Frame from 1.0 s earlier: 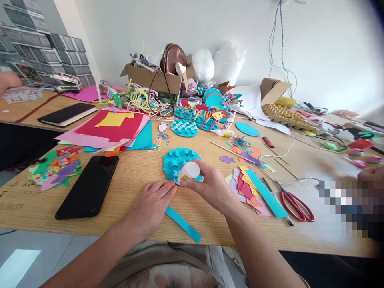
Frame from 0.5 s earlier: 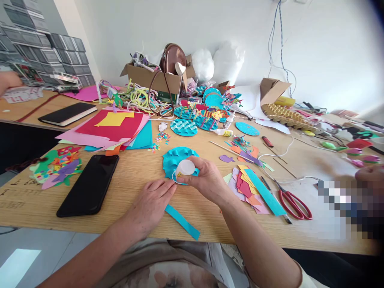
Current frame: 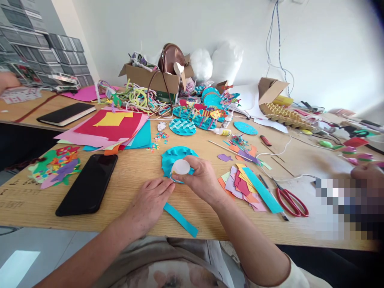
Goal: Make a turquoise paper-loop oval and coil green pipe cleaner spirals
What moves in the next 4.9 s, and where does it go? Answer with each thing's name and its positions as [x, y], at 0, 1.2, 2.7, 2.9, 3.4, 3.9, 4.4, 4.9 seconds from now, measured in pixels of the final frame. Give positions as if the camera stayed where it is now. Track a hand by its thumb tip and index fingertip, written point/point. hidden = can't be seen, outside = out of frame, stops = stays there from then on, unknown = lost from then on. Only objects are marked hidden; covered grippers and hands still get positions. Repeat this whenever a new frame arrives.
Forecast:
white glue bottle: [181, 169] [198, 181] [187, 168] [185, 169] [185, 168] [183, 169] [182, 169] [186, 167]
right hand: [173, 173]/[180, 175] [197, 183]/[197, 178] [178, 176]/[183, 170] [176, 177]/[182, 171] [176, 175]/[183, 173] [176, 174]/[182, 174] [175, 173]/[182, 175] [177, 172]/[185, 172]

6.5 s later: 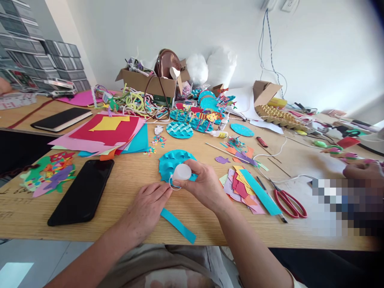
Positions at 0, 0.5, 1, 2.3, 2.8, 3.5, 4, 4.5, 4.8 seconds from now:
white glue bottle: [181, 174] [182, 171] [181, 175] [181, 174] [189, 171] [196, 170] [195, 170] [194, 172] [193, 174]
right hand: [172, 180]/[180, 178] [173, 180]/[180, 176] [173, 182]/[180, 178] [174, 179]/[180, 180] [178, 179]/[186, 174] [187, 177]/[194, 173] [187, 177]/[193, 174] [187, 176]/[194, 178] [186, 178]/[194, 179]

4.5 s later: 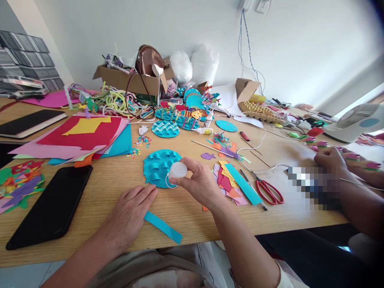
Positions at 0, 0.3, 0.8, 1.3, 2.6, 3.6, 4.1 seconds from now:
white glue bottle: [177, 171] [176, 173] [178, 173] [180, 170] [181, 172] [190, 167] [191, 167]
left hand: [143, 203]/[157, 192] [143, 203]/[157, 192] [143, 203]/[157, 192] [144, 203]/[158, 192] [150, 201]/[167, 189] [146, 200]/[165, 190] [146, 201]/[165, 190]
right hand: [170, 176]/[178, 177] [169, 178]/[177, 179] [169, 179]/[177, 177] [171, 178]/[178, 175] [173, 180]/[180, 175] [182, 175]/[189, 170] [183, 174]/[189, 172]

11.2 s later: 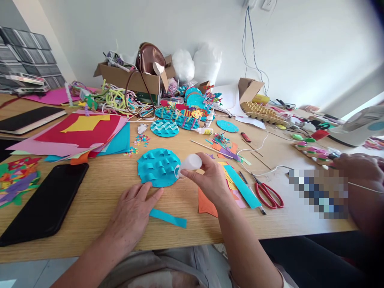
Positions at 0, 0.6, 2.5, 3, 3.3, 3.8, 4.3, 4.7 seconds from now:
white glue bottle: [190, 164] [210, 163] [204, 133] stops
narrow turquoise paper strip: [167, 218] [167, 218] hidden hidden [158, 186] [167, 194] [168, 193] [172, 198]
right hand: [181, 170]/[188, 167] [213, 160]/[214, 159] [205, 139]/[206, 135] [198, 139]/[197, 141] [165, 180]/[153, 154] [176, 193]/[177, 192] [172, 202]/[164, 188] [185, 205]/[177, 205]

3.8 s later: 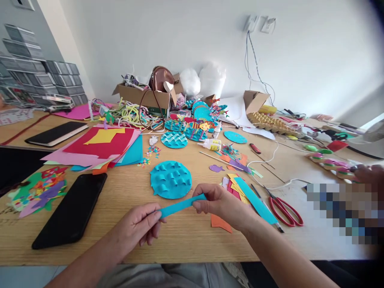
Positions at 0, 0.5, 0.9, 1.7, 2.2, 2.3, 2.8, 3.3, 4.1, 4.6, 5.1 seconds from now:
narrow turquoise paper strip: [181, 206] [182, 205] [186, 211] [200, 221] [190, 213] [190, 214] [191, 212] [195, 209] [187, 191] stops
left hand: [168, 211]/[162, 226] [172, 205]/[171, 220] [173, 211]/[170, 228] [182, 223]/[177, 241] [178, 214]/[176, 231] [179, 216]/[177, 233] [176, 215]/[176, 232] [173, 216]/[173, 228] [153, 209]/[168, 201] [155, 210]/[170, 201] [157, 208]/[170, 202]
right hand: [191, 205]/[192, 203] [187, 214]/[180, 199] [200, 218]/[193, 217] [196, 222]/[199, 230] [202, 220]/[196, 214] [201, 217]/[193, 218] [192, 227]/[193, 236] [193, 209]/[197, 222] [182, 189]/[189, 202] stops

